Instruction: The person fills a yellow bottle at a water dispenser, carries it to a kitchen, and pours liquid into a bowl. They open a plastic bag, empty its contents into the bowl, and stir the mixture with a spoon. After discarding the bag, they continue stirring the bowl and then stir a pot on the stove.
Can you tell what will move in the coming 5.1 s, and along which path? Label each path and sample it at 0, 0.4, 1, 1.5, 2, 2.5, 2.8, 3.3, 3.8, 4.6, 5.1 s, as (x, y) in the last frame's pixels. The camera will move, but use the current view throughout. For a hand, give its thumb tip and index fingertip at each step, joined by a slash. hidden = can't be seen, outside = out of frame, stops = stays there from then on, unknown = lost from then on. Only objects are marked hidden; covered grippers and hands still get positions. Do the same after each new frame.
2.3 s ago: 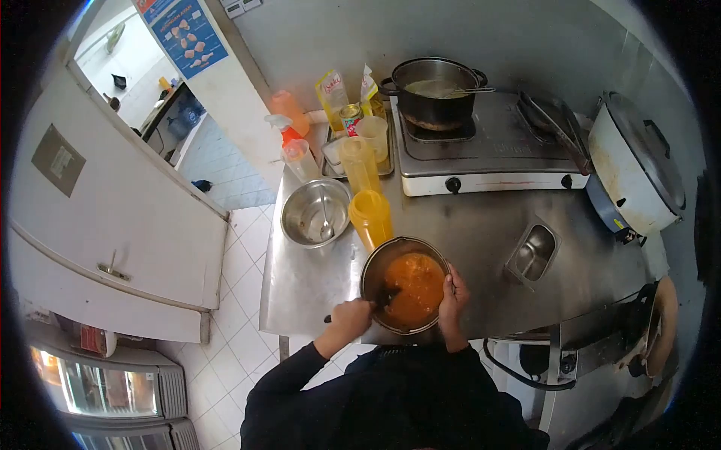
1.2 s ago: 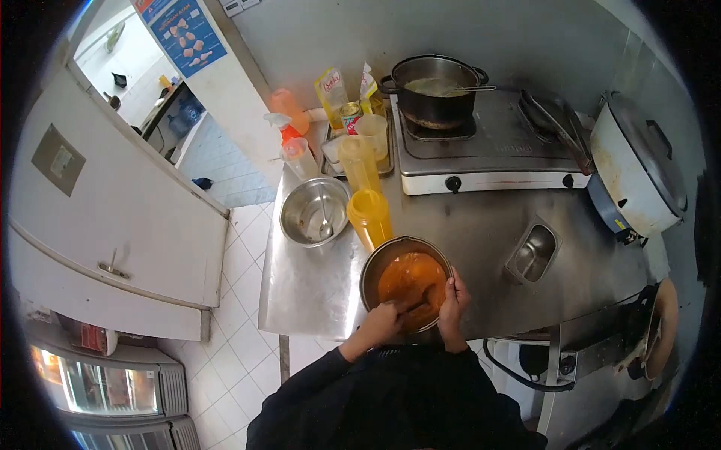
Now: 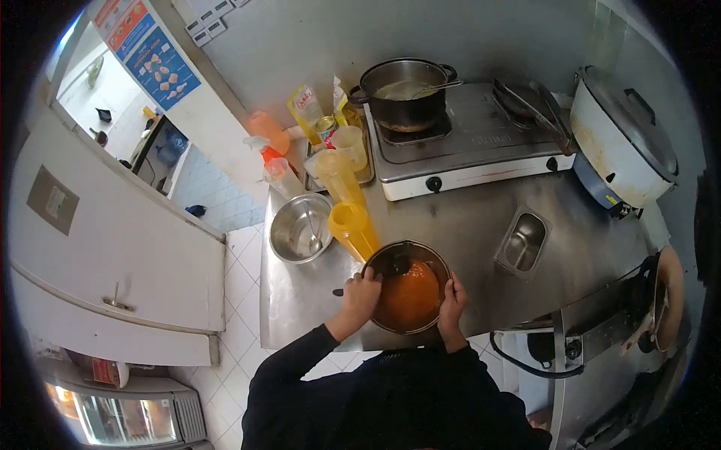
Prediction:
steel bowl of orange sauce: (407, 287) (397, 290) (390, 292) (388, 293) (396, 290) (402, 287) (402, 287) (402, 288) (401, 288) (397, 292) (392, 294)
black stirring spoon: (374, 276) (360, 296) (351, 288) (380, 324) (385, 291) (371, 282) (374, 278) (371, 277) (375, 284) (355, 298) (376, 290)
left hand: (373, 283)/(374, 277) (361, 301)/(364, 295) (346, 293)/(354, 286) (376, 324)/(381, 318) (378, 296)/(384, 284) (369, 285)/(377, 273) (370, 287)/(381, 273) (364, 283)/(376, 272) (373, 284)/(372, 286) (357, 300)/(356, 301) (374, 297)/(381, 282)
right hand: (450, 277)/(450, 268) (440, 278)/(441, 266) (429, 275)/(427, 263) (430, 279)/(428, 268) (440, 277)/(440, 267) (447, 274)/(446, 268) (446, 273)/(444, 267) (446, 274)/(444, 267) (445, 274)/(444, 265) (439, 278)/(441, 267) (434, 280)/(433, 269)

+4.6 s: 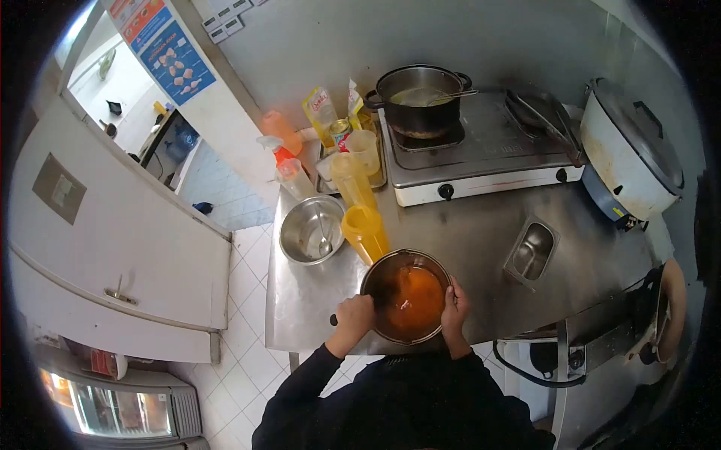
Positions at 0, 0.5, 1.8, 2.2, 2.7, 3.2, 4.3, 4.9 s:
black stirring spoon: (365, 301) (386, 294) (387, 315) (366, 283) (370, 280) (364, 313) (365, 297) (390, 313)
left hand: (366, 303)/(365, 304) (383, 301)/(391, 286) (379, 318)/(379, 316) (365, 288)/(365, 283) (367, 285)/(370, 277) (371, 321)/(364, 318) (369, 300)/(367, 302) (384, 315)/(380, 316)

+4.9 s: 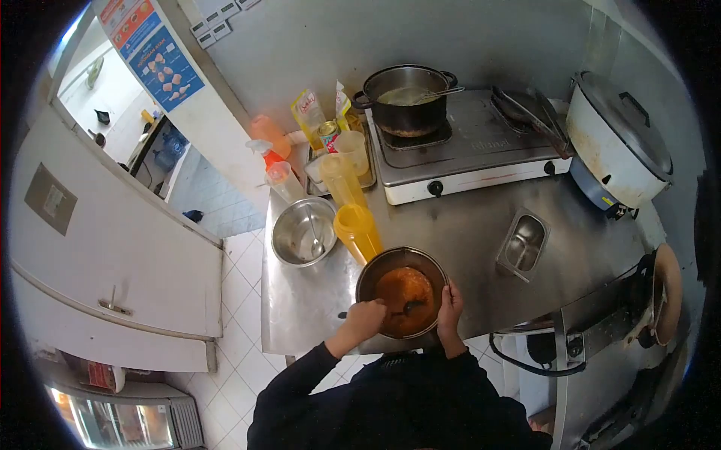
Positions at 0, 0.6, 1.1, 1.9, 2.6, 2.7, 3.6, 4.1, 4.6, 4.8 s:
steel bowl of orange sauce: (402, 294) (400, 298) (395, 302) (393, 306) (392, 309) (391, 308) (400, 304) stops
black stirring spoon: (386, 310) (373, 290) (355, 319) (371, 305) (379, 328) (389, 316) (383, 327) (394, 311) (364, 290) (359, 303)
left hand: (380, 312)/(377, 313) (371, 292)/(369, 295) (360, 319)/(358, 318) (367, 309)/(372, 300) (385, 330)/(382, 326) (388, 319)/(390, 313) (384, 343)/(392, 332) (398, 315)/(398, 306) (371, 286)/(373, 286) (364, 300)/(368, 300)
right hand: (446, 284)/(446, 275) (444, 290)/(445, 279) (439, 298)/(441, 285) (437, 310)/(442, 296) (435, 317)/(440, 304) (434, 316)/(440, 303) (437, 308)/(445, 296) (446, 321)/(450, 310) (445, 327)/(447, 316) (437, 327)/(445, 314)

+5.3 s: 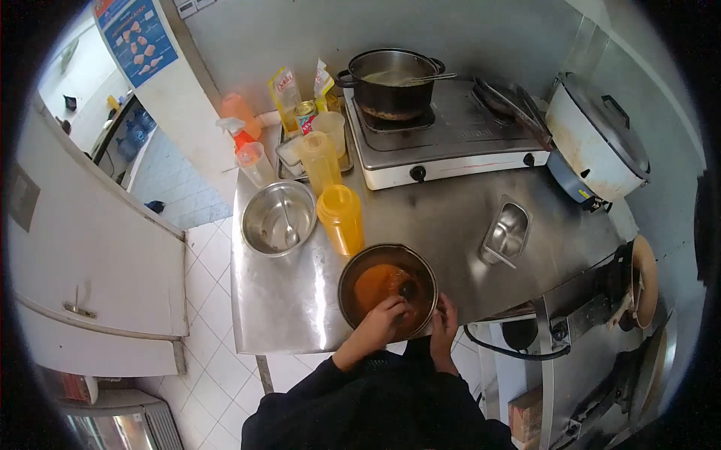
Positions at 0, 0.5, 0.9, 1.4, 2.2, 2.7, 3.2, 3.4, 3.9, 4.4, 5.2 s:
steel bowl of orange sauce: (388, 292) (386, 292) (380, 295) (369, 301) (363, 305) (359, 305) (362, 304) stops
black stirring spoon: (401, 299) (370, 314) (366, 285) (328, 319) (335, 295) (330, 328) (343, 291) (328, 309) (357, 316) (320, 310) (327, 302)
left hand: (401, 313)/(408, 305) (370, 319)/(373, 315) (367, 288)/(371, 283) (328, 318)/(330, 316) (334, 292)/(336, 288) (329, 324)/(333, 323) (342, 288)/(345, 286) (327, 306)/(330, 302) (351, 311)/(356, 310) (317, 308)/(321, 307) (325, 302)/(329, 300)
right hand: (436, 307)/(441, 292) (433, 273)/(430, 264) (423, 272)/(420, 260) (413, 277)/(411, 263) (405, 285)/(402, 271) (402, 282)/(399, 268) (403, 283)/(400, 270) (403, 283)/(399, 269) (404, 283)/(401, 269) (407, 283)/(408, 270) (408, 286)/(408, 272)

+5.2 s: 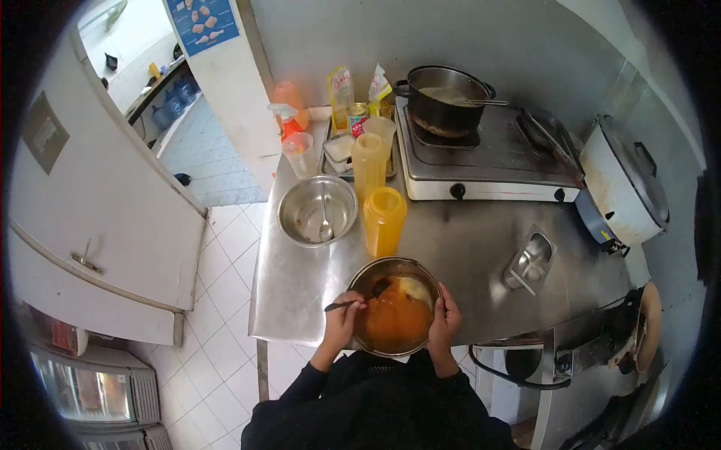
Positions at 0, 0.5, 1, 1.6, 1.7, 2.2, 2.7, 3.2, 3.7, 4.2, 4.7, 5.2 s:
steel bowl of orange sauce: (394, 306) (392, 305) (392, 306) (397, 306) (400, 304) (421, 295) (430, 292) (427, 291) (421, 289) stops
black stirring spoon: (357, 299) (385, 322) (348, 305) (392, 296) (383, 292) (404, 320) (389, 303) (415, 285) (410, 309) (378, 301) (406, 277) (412, 307)
left hand: (355, 299)/(360, 297) (381, 317)/(386, 322) (345, 304)/(349, 303) (392, 295)/(394, 294) (385, 292)/(385, 290) (407, 315)/(410, 315) (391, 302)/(392, 300) (417, 283)/(419, 281) (413, 302)/(415, 301) (381, 298)/(381, 297) (404, 273)/(407, 274) (415, 304)/(415, 303)
right hand: (439, 296)/(440, 282) (438, 294)/(440, 280) (434, 295)/(436, 281) (441, 291)/(441, 278) (443, 290)/(443, 276) (461, 279)/(459, 265) (468, 271)/(466, 260) (465, 271)/(463, 258) (462, 271)/(460, 258) stops

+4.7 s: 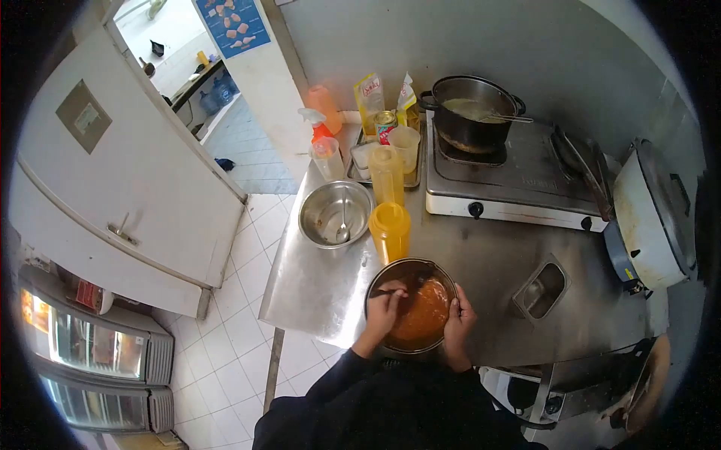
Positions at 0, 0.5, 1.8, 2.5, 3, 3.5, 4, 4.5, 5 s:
black stirring spoon: (400, 290) (403, 319) (358, 312) (355, 300) (395, 306) (358, 321) (378, 297) (364, 322) (387, 294)
left hand: (398, 287)/(402, 288) (406, 318)/(407, 316) (356, 309)/(361, 308) (359, 296)/(364, 294) (391, 305)/(396, 304) (355, 316)/(361, 315) (373, 292)/(379, 290) (368, 322)/(371, 320) (391, 297)/(394, 292)

